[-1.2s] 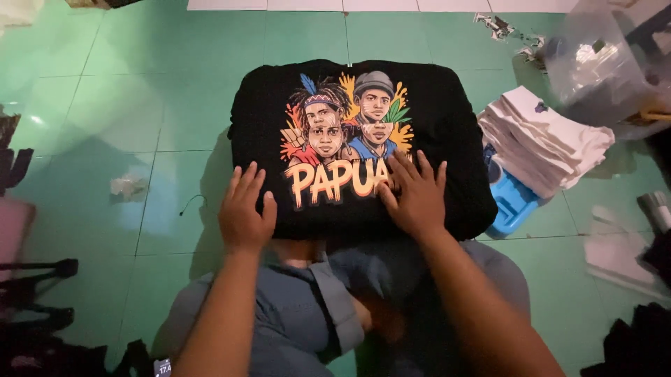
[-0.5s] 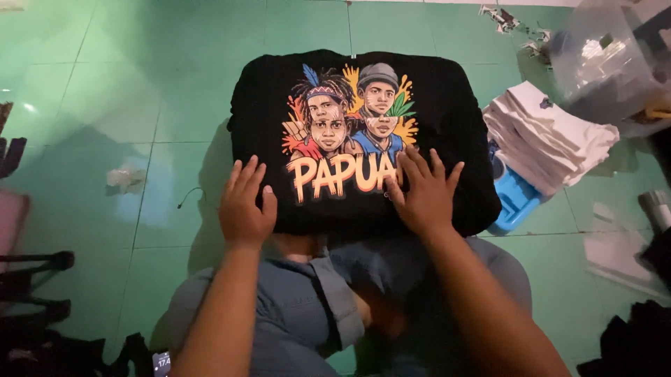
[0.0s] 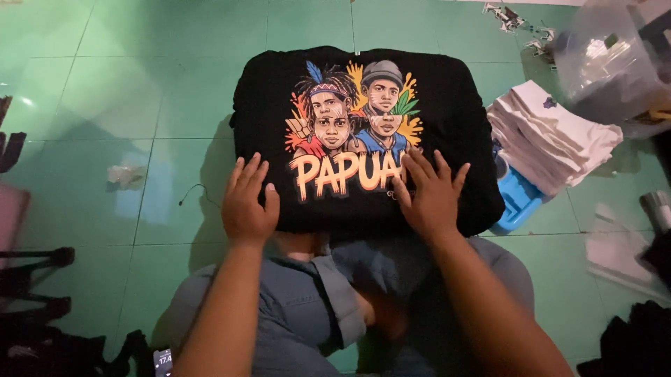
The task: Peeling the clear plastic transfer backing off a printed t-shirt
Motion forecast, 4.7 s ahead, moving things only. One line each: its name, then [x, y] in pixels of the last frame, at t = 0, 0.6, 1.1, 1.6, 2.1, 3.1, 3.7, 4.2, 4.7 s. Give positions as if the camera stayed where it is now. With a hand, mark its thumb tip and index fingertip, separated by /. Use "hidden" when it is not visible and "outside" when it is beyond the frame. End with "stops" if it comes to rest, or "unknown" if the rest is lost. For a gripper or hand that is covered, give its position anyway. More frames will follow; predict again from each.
right hand: [393, 181]/[404, 159] [397, 199]/[409, 170] [400, 205]/[413, 174] [385, 214]/[404, 174] [366, 201]/[378, 169] [319, 187]/[317, 181] [320, 171]/[324, 170] [325, 142]/[322, 144] [321, 173]/[313, 165]

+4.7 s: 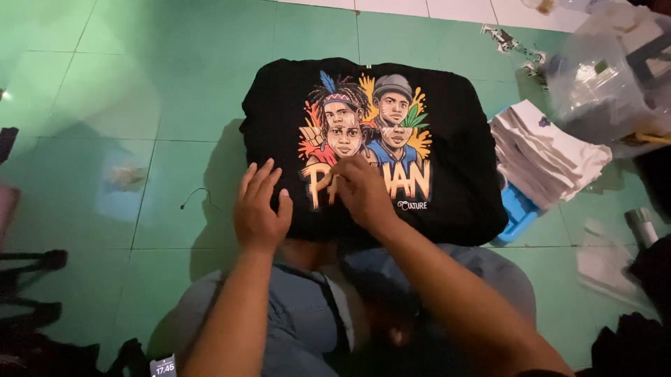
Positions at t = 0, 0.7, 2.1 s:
right hand: [337, 182]/[330, 174] [325, 183]/[316, 164] [333, 181]/[332, 168]

